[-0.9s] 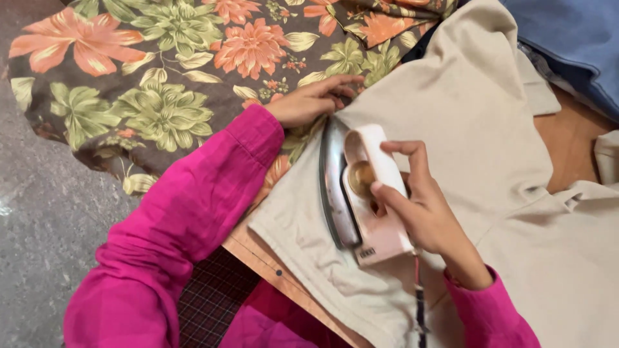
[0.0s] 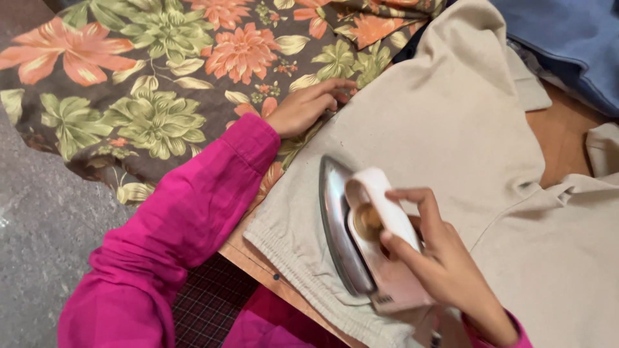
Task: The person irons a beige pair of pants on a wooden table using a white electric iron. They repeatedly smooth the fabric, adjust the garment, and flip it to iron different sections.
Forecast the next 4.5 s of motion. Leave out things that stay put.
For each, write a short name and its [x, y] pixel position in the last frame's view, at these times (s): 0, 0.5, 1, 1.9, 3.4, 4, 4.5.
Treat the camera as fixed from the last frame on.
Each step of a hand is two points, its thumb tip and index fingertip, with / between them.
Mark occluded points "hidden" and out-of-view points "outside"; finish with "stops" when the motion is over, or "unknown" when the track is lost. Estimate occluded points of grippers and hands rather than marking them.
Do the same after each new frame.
white electric iron: [369, 237] [440, 204] [463, 195] [433, 176] [506, 171] [499, 206] [529, 235]
beige pants: [474, 213] [474, 213] [474, 213] [474, 213] [474, 213] [522, 303] [543, 317]
left hand: [328, 100]/[351, 86] [324, 134]/[357, 113] [396, 222]/[404, 221] [377, 324]/[426, 329] [372, 270]/[412, 242] outside/[449, 331] [461, 310]/[469, 296]
right hand: [386, 233]/[392, 194] [456, 190]/[473, 165] [480, 173]/[509, 152] [453, 159]/[469, 135] [552, 308]/[593, 306] [616, 341]/outside outside

